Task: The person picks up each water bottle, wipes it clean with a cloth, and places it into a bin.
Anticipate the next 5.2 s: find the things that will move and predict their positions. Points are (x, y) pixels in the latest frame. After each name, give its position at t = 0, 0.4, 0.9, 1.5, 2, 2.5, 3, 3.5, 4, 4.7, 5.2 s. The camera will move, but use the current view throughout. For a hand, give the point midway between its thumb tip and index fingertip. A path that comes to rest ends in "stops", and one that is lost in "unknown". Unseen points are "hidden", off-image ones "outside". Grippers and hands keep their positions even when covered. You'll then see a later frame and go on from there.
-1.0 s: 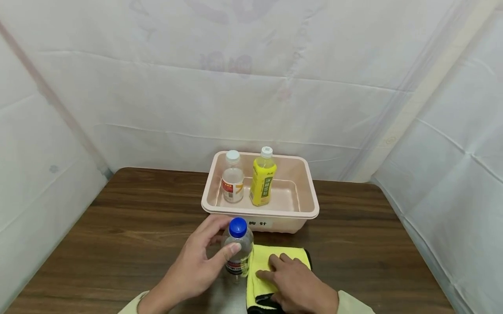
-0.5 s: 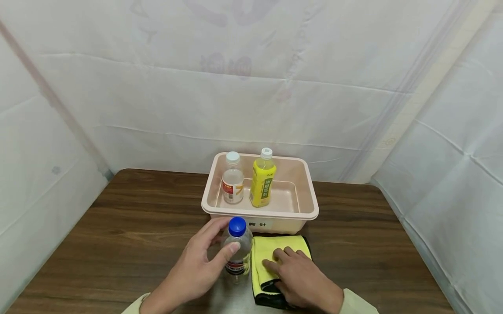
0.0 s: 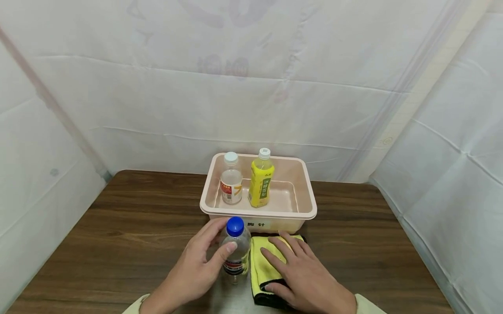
left hand: (231, 231) (230, 234) (230, 234) (230, 234) (230, 235) (230, 235) (230, 235) (230, 235) (231, 234) (237, 239) (240, 237)
right hand: (256, 269) (256, 263) (258, 254) (269, 236) (282, 215) (293, 197) (302, 184) (300, 187) (300, 189) stops

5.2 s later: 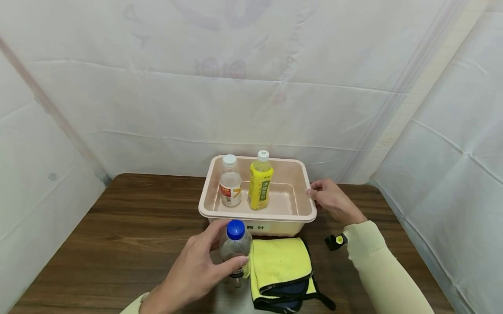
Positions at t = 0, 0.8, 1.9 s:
clear bottle with blue cap: (236, 253) (236, 250) (241, 243)
left hand: (238, 241) (238, 237) (242, 231)

